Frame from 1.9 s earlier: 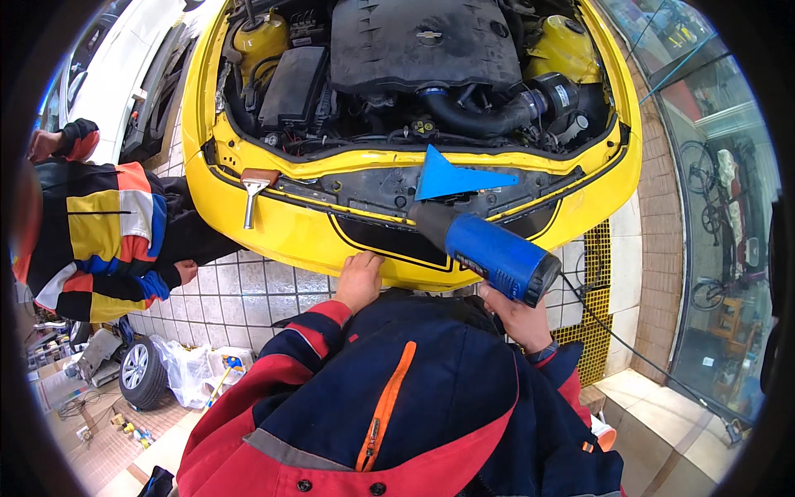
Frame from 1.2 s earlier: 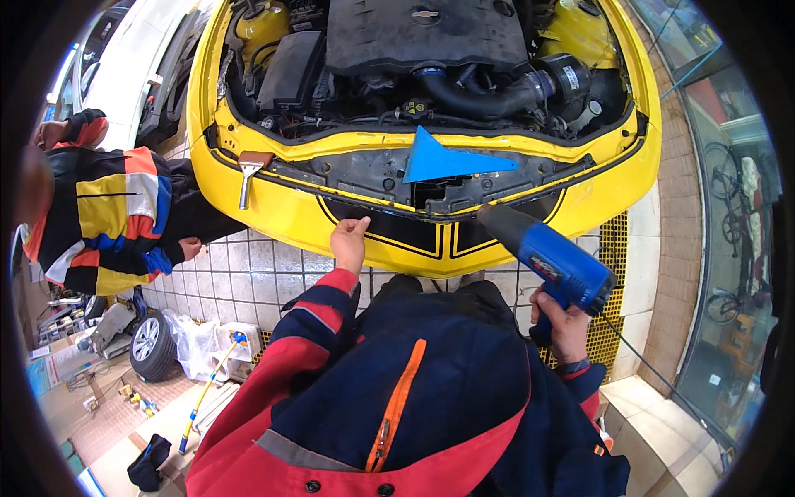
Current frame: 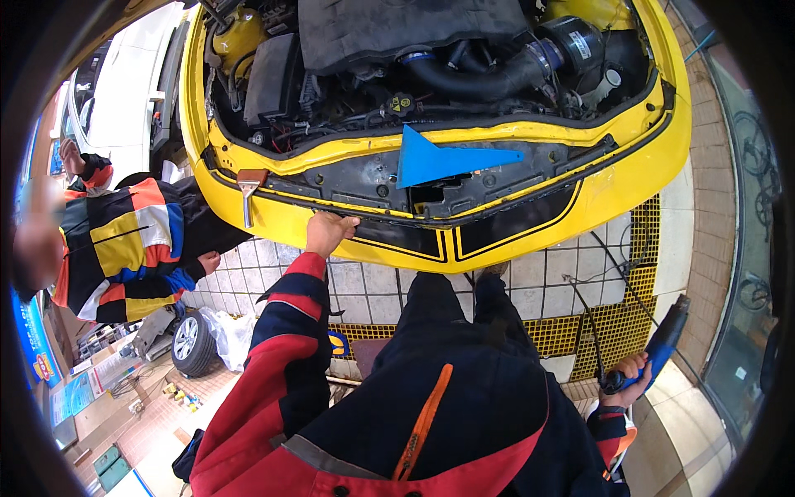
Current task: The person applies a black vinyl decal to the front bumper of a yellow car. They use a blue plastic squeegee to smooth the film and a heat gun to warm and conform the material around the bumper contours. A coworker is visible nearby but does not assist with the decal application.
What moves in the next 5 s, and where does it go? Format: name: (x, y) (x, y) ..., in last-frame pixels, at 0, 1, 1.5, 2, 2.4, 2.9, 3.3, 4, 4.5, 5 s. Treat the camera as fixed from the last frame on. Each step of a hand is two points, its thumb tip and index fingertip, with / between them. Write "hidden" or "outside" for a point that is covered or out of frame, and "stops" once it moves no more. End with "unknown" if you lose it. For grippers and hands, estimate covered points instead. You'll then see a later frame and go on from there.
blue and black heat gun: (661, 344) (630, 304) (631, 287) (637, 243) (613, 278) (605, 299) (601, 282) (629, 341) (654, 310) (604, 272)
blue triangular plastic squeegee: (440, 162) (440, 162) (440, 162) (440, 162) (440, 162) (440, 162) (440, 162) (434, 154) (442, 275) (424, 368)
left hand: (357, 219)/(348, 232) (376, 252)/(372, 222) (368, 237)/(371, 216) (410, 255)/(396, 228) (504, 321)/(492, 320) (495, 329)/(484, 326) (471, 253)/(468, 258) (463, 151)/(466, 140) (438, 262)/(452, 258) (426, 372)/(400, 342)
right hand: (650, 362)/(647, 355) (623, 322)/(614, 314) (625, 307)/(616, 299) (631, 267)/(621, 264) (606, 306)/(600, 296) (594, 328)/(591, 316) (586, 313)/(585, 301) (601, 362)/(604, 350) (630, 336)/(630, 324) (590, 311)/(586, 294)

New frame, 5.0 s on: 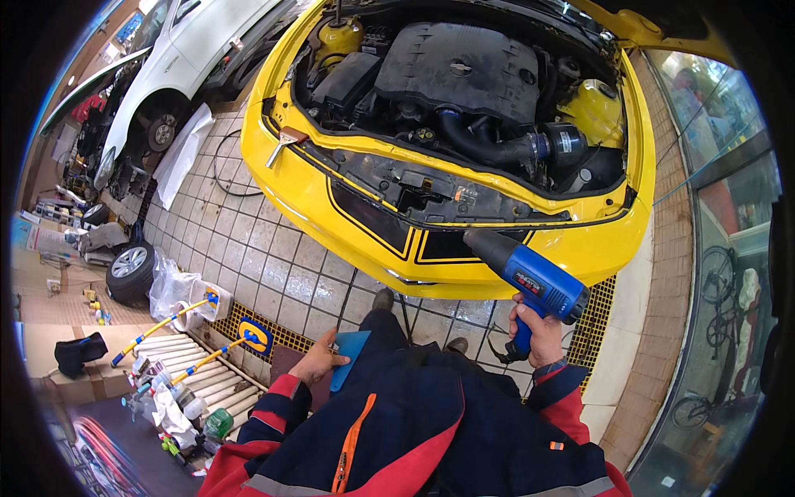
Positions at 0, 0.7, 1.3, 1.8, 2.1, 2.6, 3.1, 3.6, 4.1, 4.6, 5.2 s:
blue and black heat gun: (535, 278) (508, 298) (481, 301) (474, 297) (471, 299) (460, 296) (439, 282) (424, 281) (418, 266) (419, 253) (359, 243)
blue triangular plastic squeegee: (348, 353) (334, 308) (353, 220) (357, 178) (333, 226) (363, 285) (352, 236) (362, 227) (363, 224) (361, 220) (319, 244)
left hand: (348, 360)/(334, 327) (327, 307)/(335, 311) (352, 248)/(354, 221) (360, 207)/(354, 181) (332, 246)/(326, 239) (351, 291)/(351, 291) (361, 234)/(362, 233) (366, 218)/(359, 230) (367, 215)/(363, 225) (366, 209)/(358, 219) (315, 242)/(319, 245)
right hand: (519, 308)/(517, 298) (485, 322)/(488, 315) (455, 325)/(461, 317) (446, 320)/(449, 322) (445, 322)/(445, 325) (444, 324)/(449, 322) (421, 310)/(428, 309) (403, 304)/(417, 298) (399, 289)/(414, 283) (399, 276)/(411, 273) (360, 275)/(375, 255)

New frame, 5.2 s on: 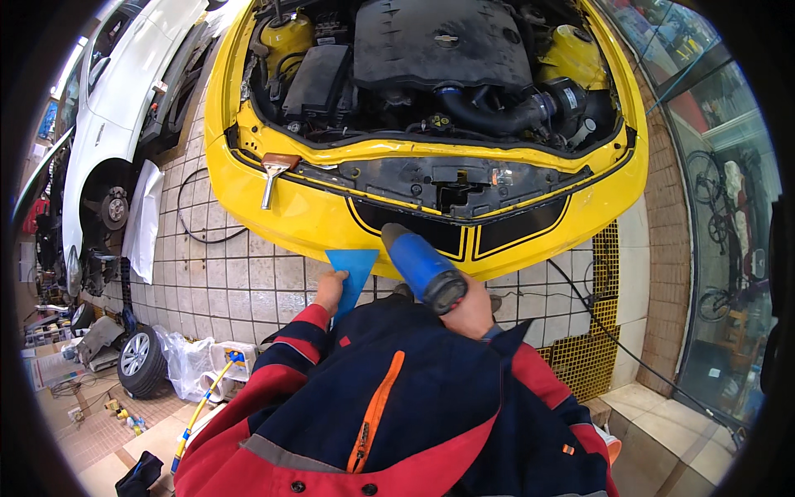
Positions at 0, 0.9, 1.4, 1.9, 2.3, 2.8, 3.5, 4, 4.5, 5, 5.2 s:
blue and black heat gun: (421, 265) (412, 273) (402, 268) (425, 271) (515, 323) (525, 326) (529, 308) (525, 321) (525, 322) (554, 317) (555, 314)
blue triangular plastic squeegee: (352, 272) (343, 271) (344, 266) (369, 261) (394, 244) (395, 237) (348, 183) (406, 171) (413, 176) stops
left hand: (344, 270)/(347, 270) (340, 269)/(342, 271) (348, 256)/(351, 260) (372, 249)/(373, 255) (393, 232)/(389, 245) (392, 227)/(390, 234) (345, 177)/(348, 176) (410, 174)/(405, 158) (401, 262)/(411, 237) (404, 241)/(410, 212) (406, 235)/(411, 213)
right hand: (436, 298)/(443, 271) (424, 298)/(429, 283) (419, 291)/(424, 277) (438, 301)/(447, 281) (504, 352)/(516, 337) (507, 363)/(524, 353) (509, 343)/(533, 328) (514, 359)/(526, 346) (511, 361)/(523, 353) (535, 347)/(555, 334) (535, 344)/(554, 332)

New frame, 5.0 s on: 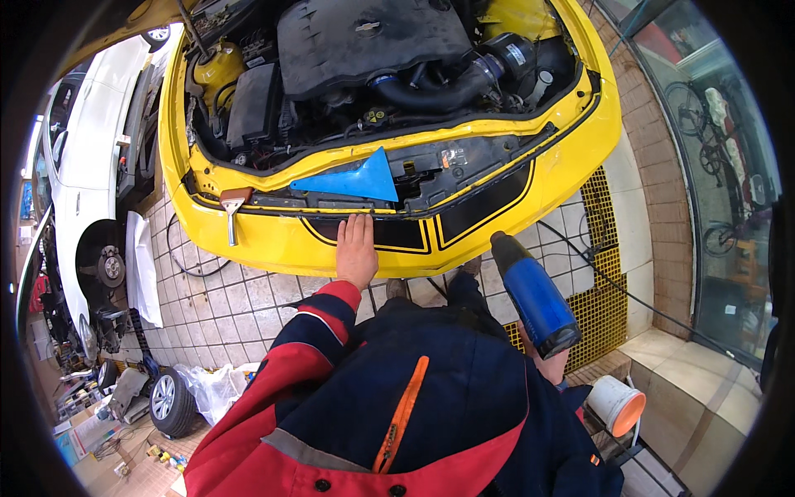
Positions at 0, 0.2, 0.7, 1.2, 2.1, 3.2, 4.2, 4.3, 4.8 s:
blue and black heat gun: (534, 296) (534, 293) (553, 292) (585, 326) (581, 308) (569, 300) (576, 280) (574, 281) (569, 271)
left hand: (369, 245)/(368, 215) (369, 238)/(369, 215) (371, 237)/(368, 215) (344, 232)/(341, 207) (378, 236)/(380, 225) (385, 242)/(386, 222) (396, 240)/(402, 221) (400, 240)/(403, 226) (388, 240)/(399, 219)
right hand: (517, 330)/(538, 314) (516, 328)/(537, 312) (534, 318)/(544, 307) (577, 324)/(572, 326) (570, 312)/(564, 315) (552, 303)/(548, 305) (560, 290)/(555, 291) (558, 291)/(554, 292) (547, 291)/(546, 288)

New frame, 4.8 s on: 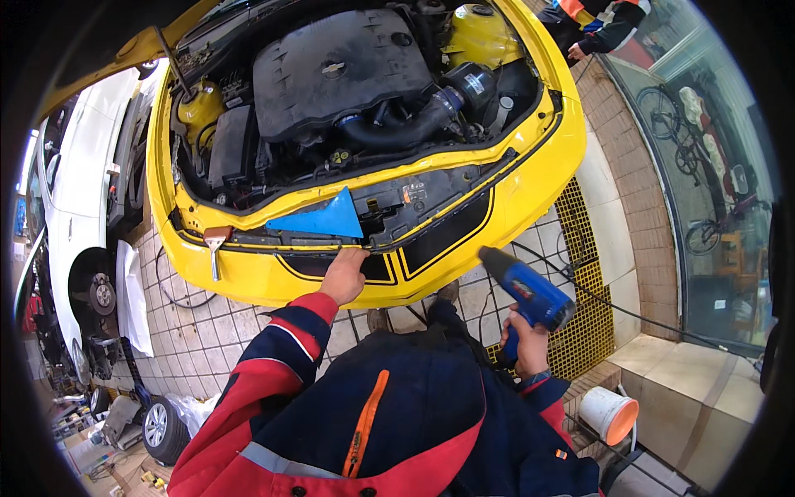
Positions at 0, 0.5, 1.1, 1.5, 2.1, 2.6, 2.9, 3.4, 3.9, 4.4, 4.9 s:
blue and black heat gun: (530, 292) (415, 268) (536, 321) (516, 310) (422, 263) (532, 317) (543, 329) (537, 313) (538, 327) stops
left hand: (358, 274)/(367, 253) (353, 272)/(364, 260) (374, 268)/(375, 261) (353, 262)/(364, 240) (357, 265)/(370, 252) (376, 265)/(378, 257) (381, 266)/(379, 260) (361, 272)/(366, 252) (377, 257)/(373, 253) (370, 257)/(366, 245) (370, 260)/(364, 241)
right hand: (509, 313)/(509, 310) (421, 299)/(429, 288) (519, 339)/(525, 338) (500, 336)/(507, 334) (428, 292)/(434, 282) (516, 337)/(522, 336) (528, 344)/(533, 343) (522, 332)/(528, 329) (522, 345)/(527, 345) stops

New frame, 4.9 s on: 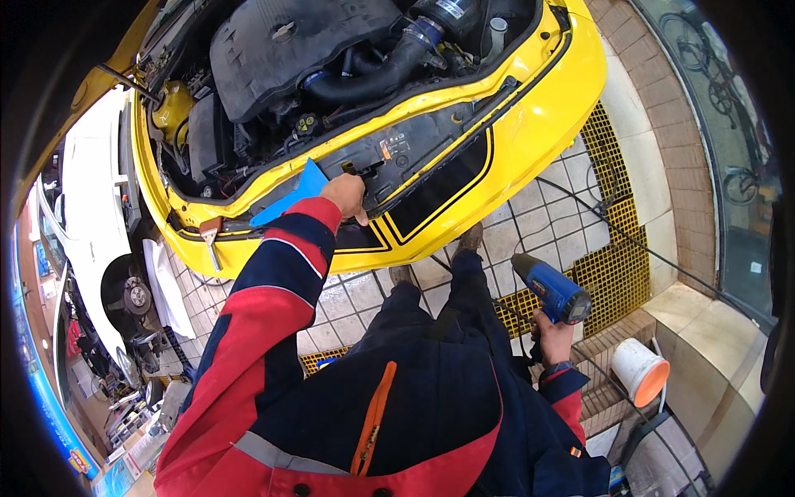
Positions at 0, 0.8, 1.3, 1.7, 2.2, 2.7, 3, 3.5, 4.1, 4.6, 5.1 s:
blue and black heat gun: (551, 288) (555, 279) (554, 297) (560, 318) (558, 291) (554, 294) (551, 291) (552, 307) (551, 304) (550, 297) (539, 337)
left hand: (361, 225)/(354, 205) (347, 224)/(349, 222) (375, 265)/(368, 234) (371, 260)/(366, 228) (369, 247)/(366, 222) (370, 251)/(366, 218) (335, 258)/(321, 230) (322, 250)/(315, 227) (327, 248)/(319, 225) (296, 248)/(293, 230) (293, 249)/(293, 227)
right hand: (536, 310)/(542, 309) (539, 301)/(544, 300) (540, 319)/(547, 318) (551, 335)/(557, 333) (548, 309)/(553, 316) (542, 310)/(549, 310) (540, 310)/(550, 305) (540, 321)/(549, 320) (537, 318)/(546, 315) (538, 315)/(550, 309) (523, 347)/(527, 351)

